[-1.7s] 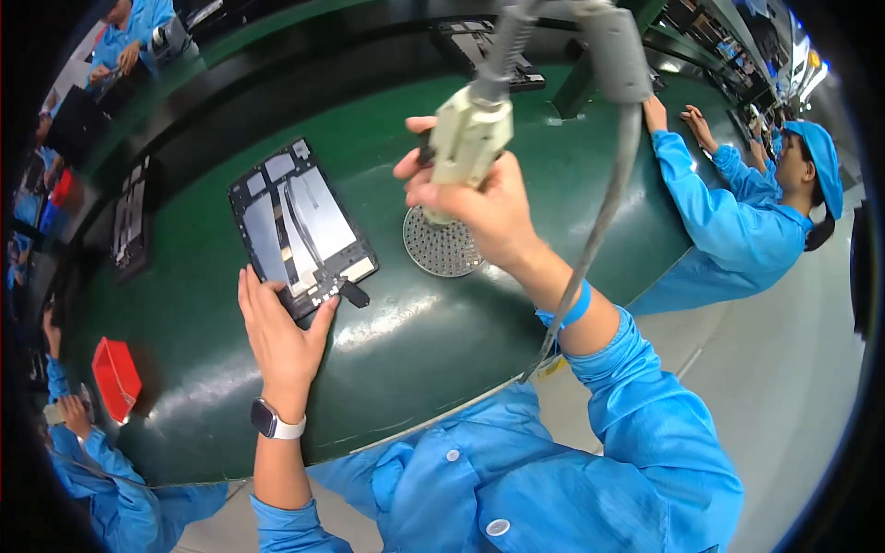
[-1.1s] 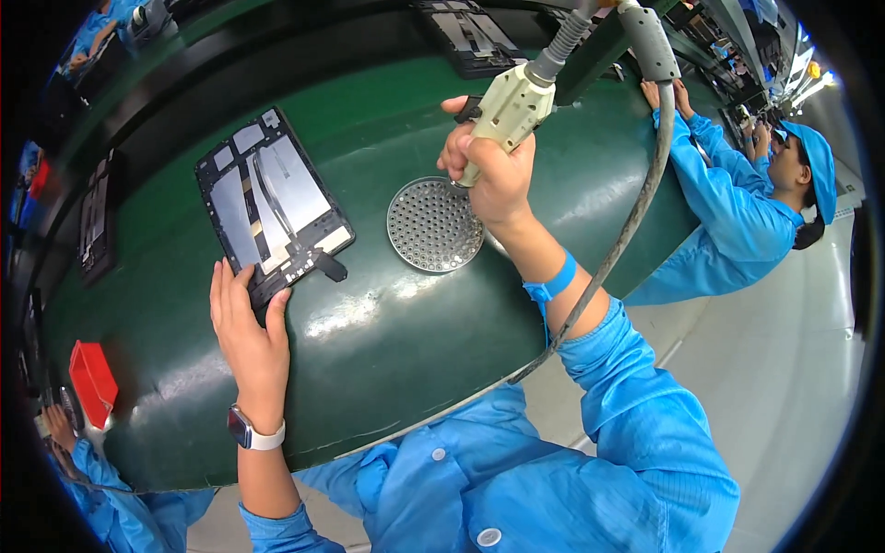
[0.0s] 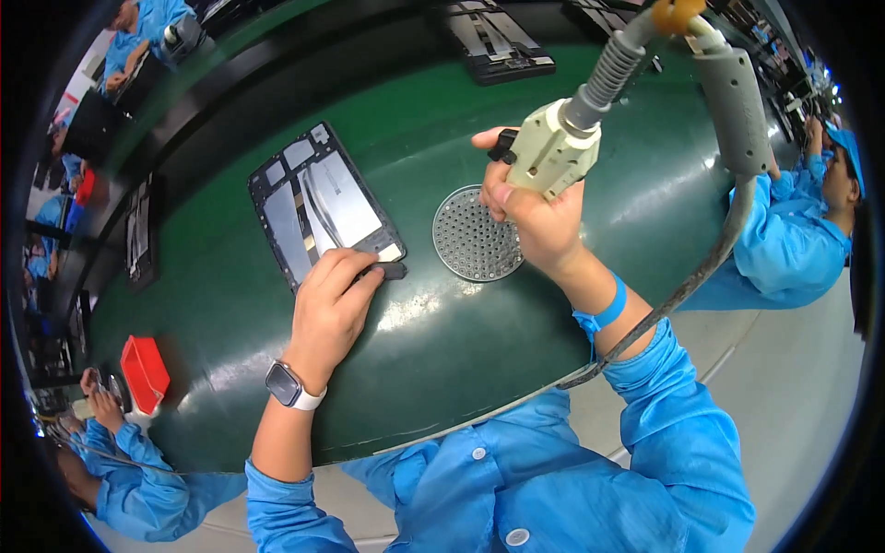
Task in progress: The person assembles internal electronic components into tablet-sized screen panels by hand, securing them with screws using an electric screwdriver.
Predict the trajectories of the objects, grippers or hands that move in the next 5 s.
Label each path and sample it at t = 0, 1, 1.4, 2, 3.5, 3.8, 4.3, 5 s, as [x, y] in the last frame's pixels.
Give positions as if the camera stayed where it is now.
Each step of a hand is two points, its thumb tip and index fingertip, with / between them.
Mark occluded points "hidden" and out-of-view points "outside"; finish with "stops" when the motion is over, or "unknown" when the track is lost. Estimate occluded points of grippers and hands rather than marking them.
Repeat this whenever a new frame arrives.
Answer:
cream electric screwdriver: [552, 149] [532, 175] [538, 182] [510, 202] [505, 230] [508, 241] [486, 233] [538, 214]
black and silver tablet panel: [324, 207] [332, 219] [362, 270] [377, 300] stops
left hand: [372, 287]/[380, 271] [298, 155]/[279, 147] [329, 210]/[311, 197] [425, 312]/[412, 286] [442, 300]/[434, 294] [440, 307]/[430, 299] [424, 306]/[421, 296] [443, 374]/[428, 345]
right hand: [495, 187]/[482, 133] [487, 204]/[478, 151] [490, 210]/[485, 163] [414, 252]/[387, 200] [448, 261]/[423, 208] [433, 280]/[414, 219] [403, 285]/[386, 234] [442, 257]/[421, 204]

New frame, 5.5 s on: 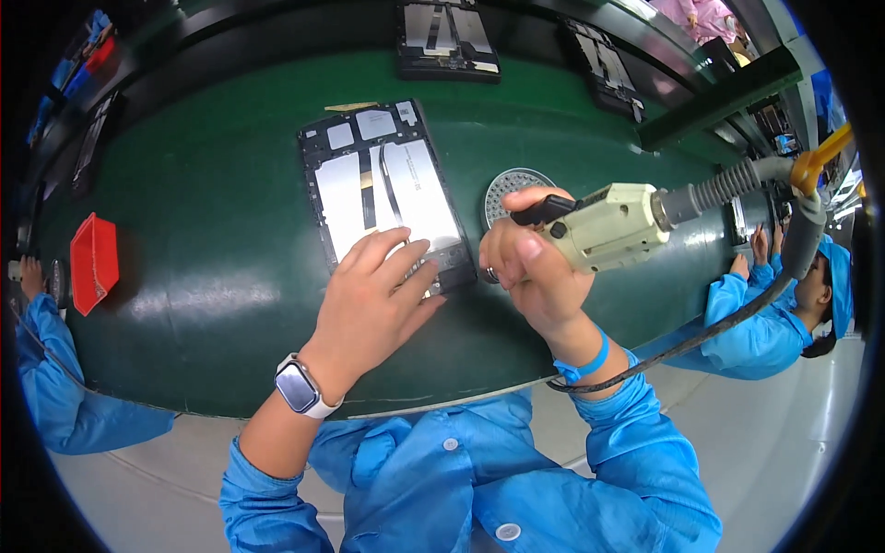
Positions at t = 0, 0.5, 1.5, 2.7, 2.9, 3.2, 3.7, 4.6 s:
cream electric screwdriver: [603, 229] [588, 233] [622, 133] [607, 236] [583, 249] [566, 251] [581, 260] [581, 266]
left hand: [431, 300]/[437, 270] [424, 310]/[442, 279] [427, 308]/[441, 288] [430, 308]/[427, 280] [430, 307]/[426, 282] [430, 307]/[427, 285] [435, 309]/[439, 292] [427, 307]/[432, 297]
right hand: [516, 236]/[505, 190] [497, 242]/[496, 207] [576, 120]/[570, 106] [515, 247]/[495, 192] [479, 269]/[471, 220] [468, 272]/[461, 229] [483, 283]/[466, 217] [470, 288]/[456, 229]

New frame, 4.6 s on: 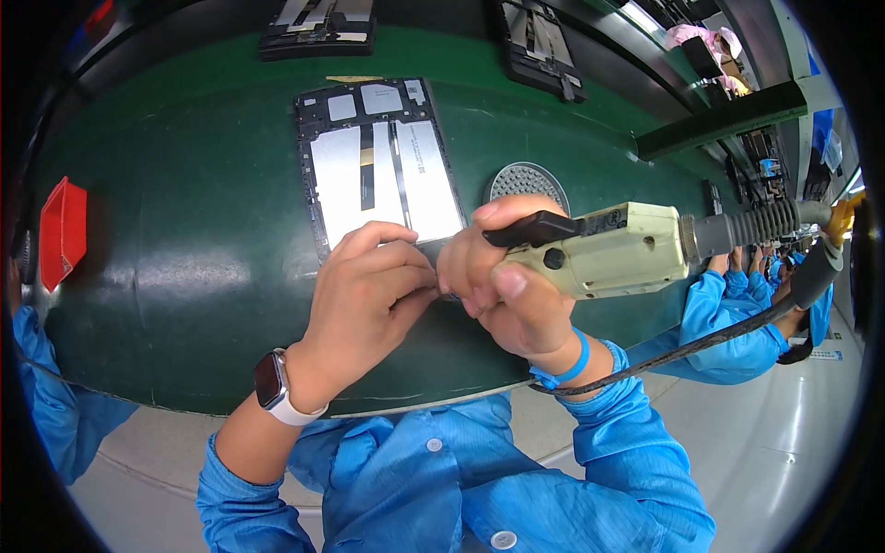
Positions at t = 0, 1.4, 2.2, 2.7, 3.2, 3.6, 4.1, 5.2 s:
cream electric screwdriver: [608, 253] [574, 231] [580, 119] stops
left hand: [422, 295]/[429, 284] [422, 280]/[428, 264] [411, 303]/[415, 279] stops
right hand: [491, 272]/[481, 206] [472, 248]/[466, 206] [512, 269]/[543, 237] [450, 298]/[442, 278] stops

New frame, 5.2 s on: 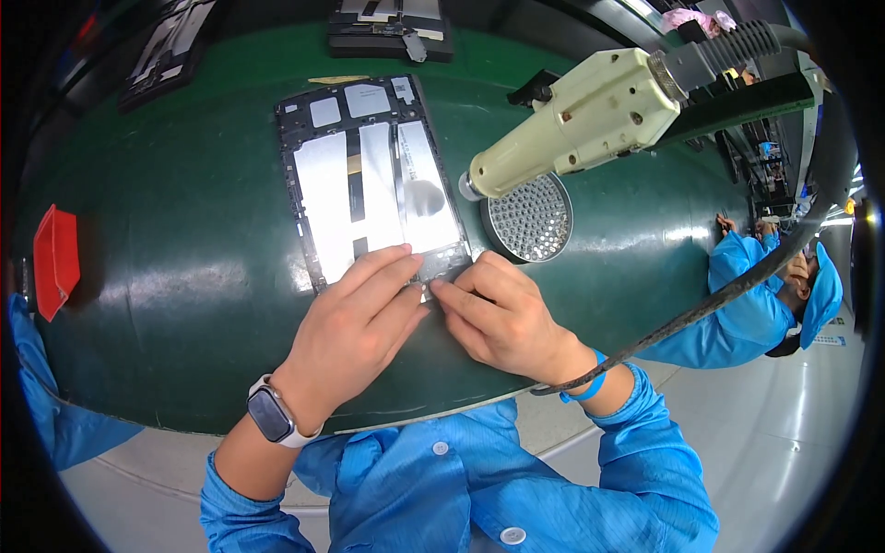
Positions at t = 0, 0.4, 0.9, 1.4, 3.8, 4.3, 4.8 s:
black and silver tablet panel: [166, 53] [166, 53] [166, 53] [166, 53] [166, 53] [166, 53] [94, 91]
left hand: [414, 315]/[414, 293] [412, 312]/[414, 293] [413, 309]/[413, 292] [414, 309]/[416, 290] [375, 283]/[379, 271] [130, 180]/[131, 157] [67, 126]/[72, 123]
right hand: [452, 308]/[438, 285] [454, 316]/[436, 286] [457, 311]/[443, 285] [454, 309]/[440, 282] [429, 267]/[428, 258] [439, 274]/[440, 268] [433, 267]/[427, 265]

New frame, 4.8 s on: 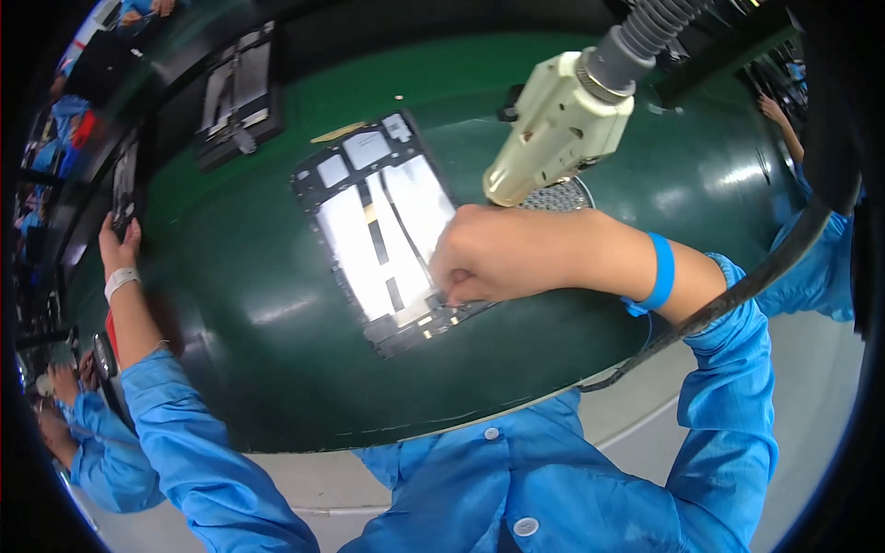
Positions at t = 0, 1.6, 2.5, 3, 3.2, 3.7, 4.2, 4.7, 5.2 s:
cream electric screwdriver: [560, 127] [560, 127] [560, 127] [560, 127] [560, 127] [560, 127] [605, 112] [631, 125] [631, 125]
black and silver tablet panel: [390, 232] [390, 232] [390, 232] [390, 232] [399, 234] [334, 104] [355, 29] stops
black and silver tablet panel: [127, 182] [211, 303] stops
black and silver tablet panel: [238, 94] [238, 94] [238, 94] [238, 94] [238, 94] [238, 94] [238, 94] [197, 97] [371, 214]
left hand: [112, 214]/[116, 209] [218, 404]/[210, 392] [411, 361]/[412, 348] [411, 353]/[418, 338] [412, 351]/[420, 334] [299, 180]/[293, 165] [140, 170]/[144, 182] [169, 139]/[175, 139] [297, 304]/[304, 272]
right hand: [466, 292]/[461, 290] [462, 294]/[458, 284] [462, 298]/[461, 283] [462, 294]/[464, 285] [458, 293]/[461, 290] [546, 260]/[567, 248] [561, 162]/[553, 90] [581, 153]/[584, 106] [589, 154]/[588, 110]

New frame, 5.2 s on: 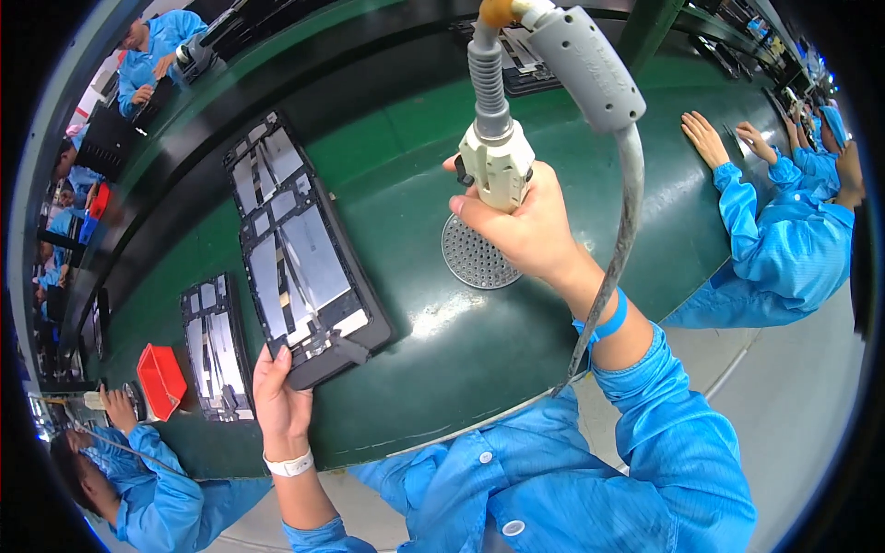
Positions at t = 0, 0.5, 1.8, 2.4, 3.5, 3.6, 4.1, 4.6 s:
cream electric screwdriver: [495, 166] [508, 162] [550, 167] [550, 184] [446, 281] [429, 284] [512, 128] [511, 133]
black and silver tablet panel: [308, 281] [299, 269] [358, 269] [348, 278] stops
left hand: [281, 348]/[286, 325] [273, 319]/[280, 302] [411, 362]/[416, 343] [411, 336]/[407, 323] [417, 343]/[415, 332] stops
right hand: [456, 204]/[452, 168] [463, 208]/[461, 180] [501, 190]/[501, 183] [481, 218]/[476, 185] [391, 320]/[382, 301] [386, 321]/[377, 296] [466, 153]/[462, 141] [466, 159]/[461, 149]

